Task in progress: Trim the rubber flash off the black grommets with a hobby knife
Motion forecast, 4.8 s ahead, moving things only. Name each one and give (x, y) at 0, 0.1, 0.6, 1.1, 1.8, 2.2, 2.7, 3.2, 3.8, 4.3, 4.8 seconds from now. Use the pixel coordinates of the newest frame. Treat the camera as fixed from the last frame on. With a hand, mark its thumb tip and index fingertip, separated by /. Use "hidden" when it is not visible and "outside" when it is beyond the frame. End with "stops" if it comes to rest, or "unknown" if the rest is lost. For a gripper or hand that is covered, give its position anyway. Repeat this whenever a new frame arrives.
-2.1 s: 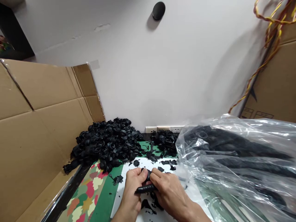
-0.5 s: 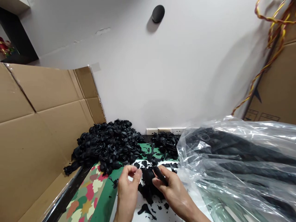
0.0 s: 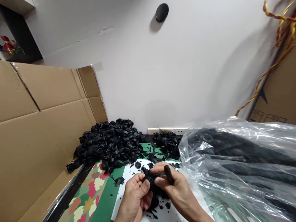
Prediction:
black-handled trimming tool: (169, 176) (166, 176) (171, 158) (158, 179) (158, 200) (161, 176) (156, 208) (159, 190) (163, 182) (159, 182) (158, 178)
ribbed black rubber grommet: (149, 180) (149, 180) (147, 189) (143, 181) (123, 170) (125, 173) (129, 175) (129, 179) (137, 184) (144, 187) (144, 188)
ragged black rubber flash sheet: (156, 194) (157, 193) (160, 200) (151, 206) (150, 201) (152, 197) (152, 190) (159, 171) stops
left hand: (150, 177)/(147, 182) (151, 176)/(150, 182) (152, 186)/(150, 188) (145, 177)/(146, 175) (127, 161)/(127, 167) (124, 168)/(128, 164) (125, 169)/(132, 168) (123, 171)/(134, 173) (137, 187)/(141, 177) (153, 196)/(146, 180) (147, 190)/(143, 179)
right hand: (157, 177)/(153, 173) (154, 177)/(153, 180) (164, 159)/(164, 164) (150, 181)/(148, 184) (164, 192)/(159, 196) (161, 178)/(156, 173) (163, 209)/(156, 216) (166, 193)/(153, 189) (148, 185)/(152, 194) (144, 189)/(148, 197) (146, 181)/(150, 194)

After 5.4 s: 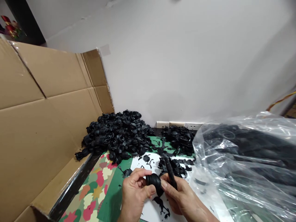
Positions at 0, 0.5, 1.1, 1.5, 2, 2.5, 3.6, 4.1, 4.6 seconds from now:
left hand: (158, 186)/(153, 175) (157, 185)/(152, 173) (160, 186)/(154, 176) (153, 174)/(153, 184) (154, 175)/(152, 179) (159, 187)/(155, 173) (154, 183)/(151, 174) (152, 183)/(154, 177) (157, 183)/(154, 179)
right hand: (159, 177)/(163, 189) (158, 176)/(161, 188) (159, 173)/(163, 185) (158, 174)/(162, 186) (158, 179)/(160, 183) (157, 180)/(161, 187) (157, 178)/(163, 188) (155, 175)/(162, 189) (159, 174)/(169, 190)

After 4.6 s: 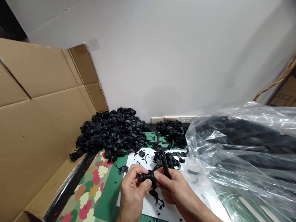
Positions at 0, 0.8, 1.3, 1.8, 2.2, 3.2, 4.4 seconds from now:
black-handled trimming tool: (165, 166) (163, 165) (178, 162) (179, 165) (178, 166) (178, 184) (177, 166)
left hand: (150, 179)/(148, 174) (149, 178)/(150, 178) (146, 176)/(148, 177) (147, 176)/(149, 178) (148, 178)/(151, 180) (150, 180)/(153, 185) (147, 178)/(150, 181)
right hand: (152, 169)/(162, 184) (150, 168)/(158, 185) (170, 158)/(160, 162) (160, 169)/(162, 169) (157, 169)/(159, 170) (155, 177)/(156, 183) (156, 171)/(159, 172)

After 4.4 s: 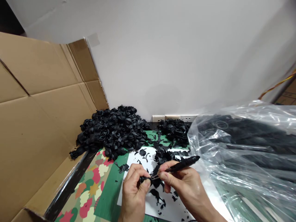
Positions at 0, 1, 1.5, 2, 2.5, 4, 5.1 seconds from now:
black-handled trimming tool: (179, 166) (189, 171) (183, 163) (180, 166) (177, 169) (179, 163) (164, 171)
ribbed black rubber grommet: (145, 180) (146, 182) (147, 181) (147, 180) (149, 181) (149, 186) (145, 186)
left hand: (148, 177)/(152, 180) (151, 181)/(153, 185) (150, 179)/(151, 179) (152, 181)/(153, 174) (155, 184)/(149, 179) (150, 195)/(147, 184) (144, 190)/(150, 184)
right hand: (158, 171)/(160, 172) (167, 166)/(167, 168) (163, 165)/(164, 166) (160, 169)/(161, 170) (156, 174)/(157, 173) (163, 168)/(165, 170) (153, 182)/(157, 190)

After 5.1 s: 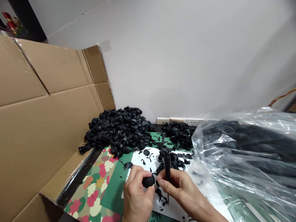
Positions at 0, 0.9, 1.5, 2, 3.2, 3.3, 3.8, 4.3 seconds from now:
black-handled trimming tool: (167, 168) (163, 177) (174, 162) (170, 165) (172, 164) (172, 164) (171, 159) (287, 174)
ribbed black rubber grommet: (148, 181) (154, 185) (152, 179) (150, 178) (155, 176) (155, 176) (156, 164) (267, 181)
left hand: (147, 184)/(153, 179) (150, 185)/(159, 183) (154, 188)/(150, 177) (154, 184)/(148, 173) (156, 179)/(152, 168) (156, 179)/(152, 168) (150, 166)/(147, 157) unknown
right hand: (157, 177)/(160, 185) (162, 184)/(162, 191) (165, 167)/(172, 180) (161, 171)/(165, 181) (159, 175)/(162, 179) (159, 174)/(161, 178) (167, 168)/(170, 173) (277, 174)/(272, 182)

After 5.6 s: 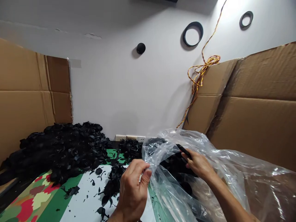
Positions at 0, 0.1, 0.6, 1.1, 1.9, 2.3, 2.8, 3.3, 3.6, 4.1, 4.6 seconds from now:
black-handled trimming tool: (185, 152) (179, 147) (179, 125) (182, 131) (126, 172) (127, 174) (120, 182) (118, 173) (120, 174) (124, 177) (123, 176)
ragged black rubber flash sheet: (115, 182) (115, 182) (115, 182) (115, 182) (116, 188) (116, 188) (117, 177) (110, 182) (112, 191) (113, 197) (115, 199)
clear plastic bag of grommets: (192, 173) (192, 172) (182, 159) (182, 164) stops
left hand: (153, 172)/(158, 169) (171, 172)/(172, 170) (154, 148)/(155, 142) (158, 146)/(157, 142) (110, 196)/(109, 188) (103, 184)/(108, 184) (114, 191)/(117, 178) (112, 178)/(111, 186) (107, 193)/(98, 203) (106, 188)/(106, 197) (112, 185)/(109, 183)
right hand: (182, 153)/(178, 152) (177, 147)/(172, 144) (174, 127)/(169, 127) (174, 131)/(173, 131) (119, 175)/(123, 180) (120, 175)/(119, 177) (115, 186)/(116, 189) (109, 183)/(113, 185) (130, 155)/(138, 163) (119, 182)/(115, 180) (114, 181)/(113, 183)

